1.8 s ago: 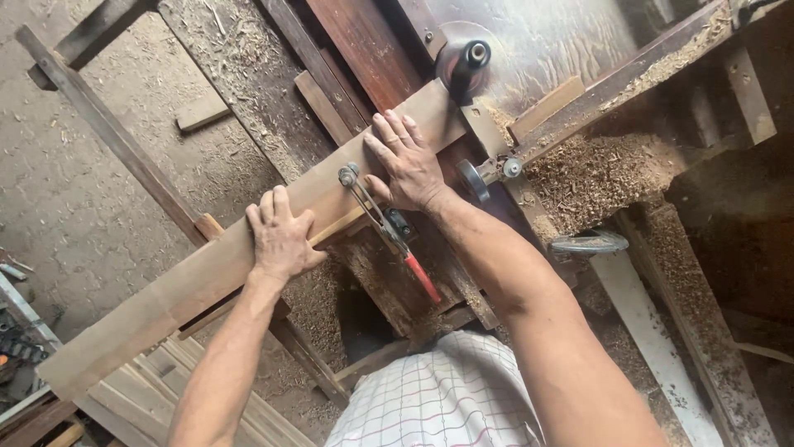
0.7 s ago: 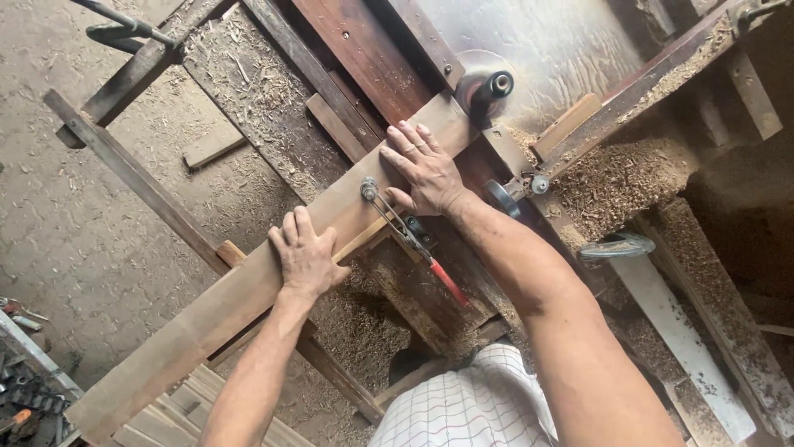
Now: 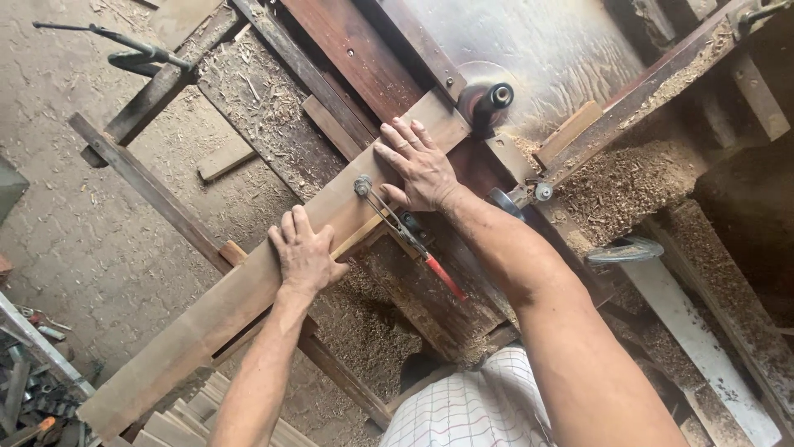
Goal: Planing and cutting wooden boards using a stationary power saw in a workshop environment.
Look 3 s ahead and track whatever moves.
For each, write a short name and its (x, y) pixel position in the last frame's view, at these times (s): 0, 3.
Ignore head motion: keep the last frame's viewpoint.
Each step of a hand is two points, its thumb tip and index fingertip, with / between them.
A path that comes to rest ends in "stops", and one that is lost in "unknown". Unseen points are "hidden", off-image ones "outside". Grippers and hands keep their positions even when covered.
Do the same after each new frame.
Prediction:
long pale wooden board: (273, 264) outside
wooden sliding carriage with red-handled clamp: (378, 248) outside
left hand: (350, 266)/(326, 242) outside

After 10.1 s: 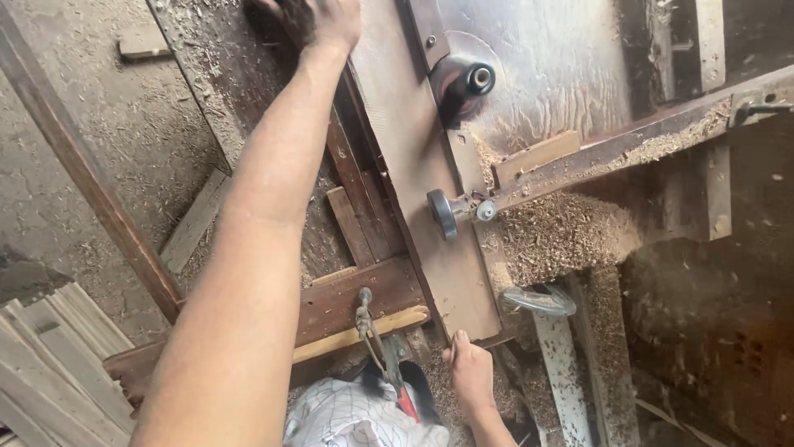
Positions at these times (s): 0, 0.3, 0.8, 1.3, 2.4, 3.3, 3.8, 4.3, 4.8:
long pale wooden board: (387, 81) (388, 61) (383, 79) (401, 80) (406, 76) (410, 87) (402, 82) (393, 31) outside
left hand: outside outside (402, 139)/(376, 144) (392, 85)/(373, 94) (418, 196)/(392, 197) (416, 159)/(400, 155) (401, 124)/(380, 122) (374, 29)/(355, 29) (379, 82)/(359, 62)
right hand: (464, 333)/(447, 360) (455, 317)/(438, 343) (451, 317)/(437, 338) (441, 279)/(428, 304) (490, 332)/(499, 320) (527, 316)/(588, 325) (528, 317)/(589, 323) (532, 316)/(595, 322) (525, 304)/(583, 315)

